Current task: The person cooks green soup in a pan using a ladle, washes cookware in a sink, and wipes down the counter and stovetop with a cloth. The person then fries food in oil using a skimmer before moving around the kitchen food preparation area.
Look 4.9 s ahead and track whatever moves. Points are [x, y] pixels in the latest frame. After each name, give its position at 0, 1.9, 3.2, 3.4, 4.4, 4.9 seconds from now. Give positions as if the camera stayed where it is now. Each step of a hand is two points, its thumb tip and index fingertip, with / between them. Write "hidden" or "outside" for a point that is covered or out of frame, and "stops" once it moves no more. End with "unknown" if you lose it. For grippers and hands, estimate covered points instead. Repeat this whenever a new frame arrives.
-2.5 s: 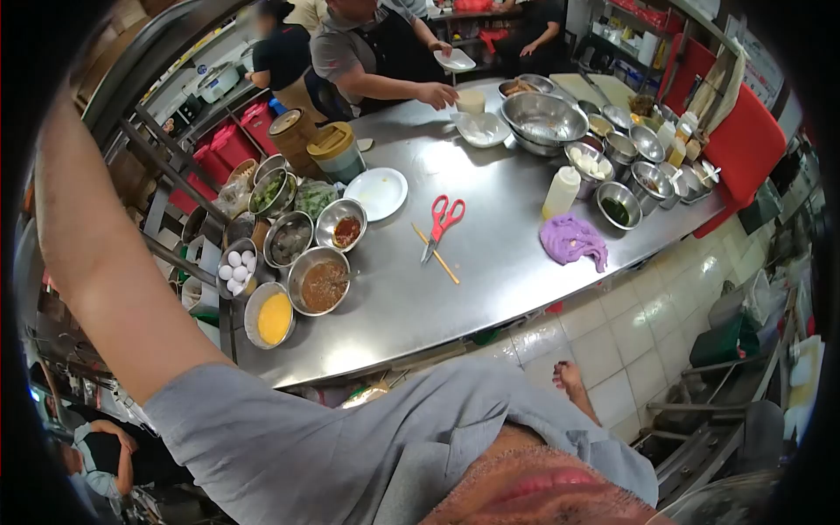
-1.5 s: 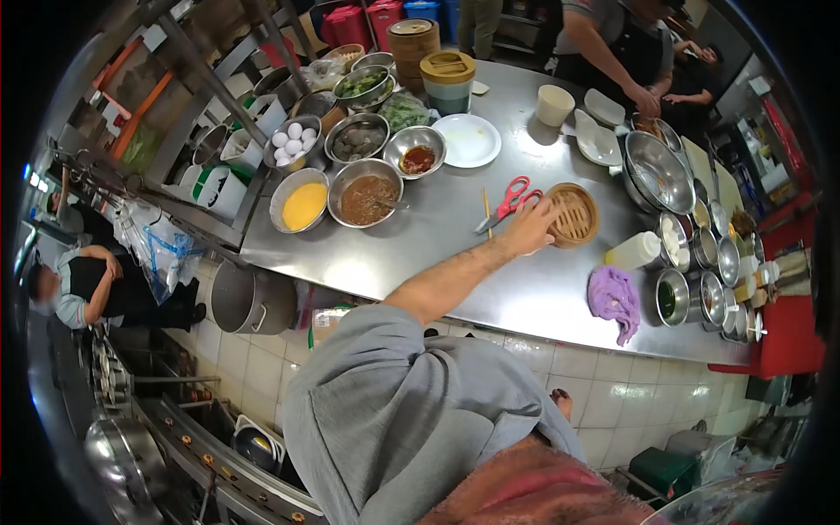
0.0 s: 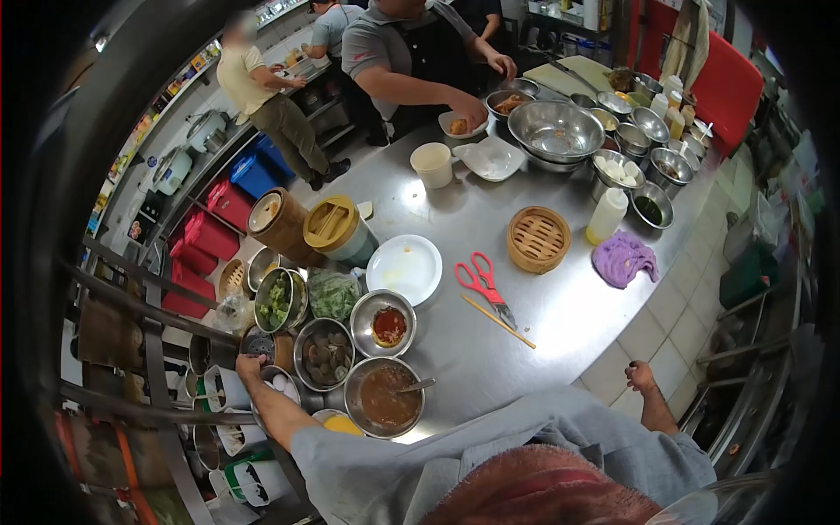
small bamboo steamer basket: [538, 239] [538, 239] [538, 239] [538, 239] [550, 255] [557, 262]
round perforated metal steamer liner: [257, 345] [538, 239] [538, 239] [538, 239] [554, 254] [560, 263]
left hand: [264, 355]/[253, 355] [241, 351]/[230, 345] [462, 323]/[429, 324] [502, 280]/[468, 279] [583, 271]/[575, 264] [590, 286]/[575, 278]
right hand: [627, 369]/[629, 362] [649, 353]/[645, 358] [642, 131]/[640, 130] [646, 133]/[644, 133] [640, 134]/[641, 138] [633, 90]/[624, 84]

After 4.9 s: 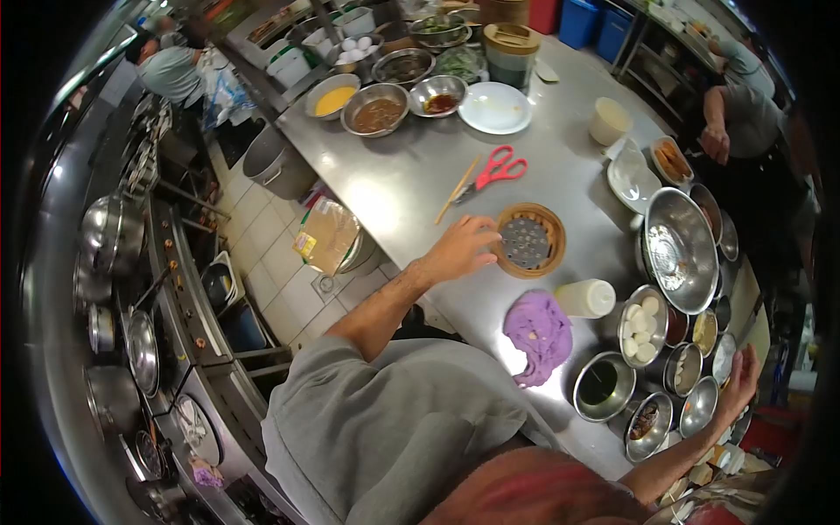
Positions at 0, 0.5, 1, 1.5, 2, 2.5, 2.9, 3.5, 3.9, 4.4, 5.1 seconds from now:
left hand: [492, 258]/[499, 237] [295, 267]/[296, 251] [194, 257]/[192, 249] [162, 204]/[159, 202] [183, 135]/[185, 131] [221, 72]/[224, 67] [277, 24]/[283, 20] [356, 15]/[358, 16] [378, 10]/[376, 14] outside outside
right hand: [741, 353]/[747, 342] [363, 245]/[374, 249] [222, 188]/[223, 183] [170, 176]/[171, 175] [213, 104]/[216, 100] [260, 56]/[266, 55] [308, 61]/[313, 62] [360, 11]/[366, 13] outside outside outside

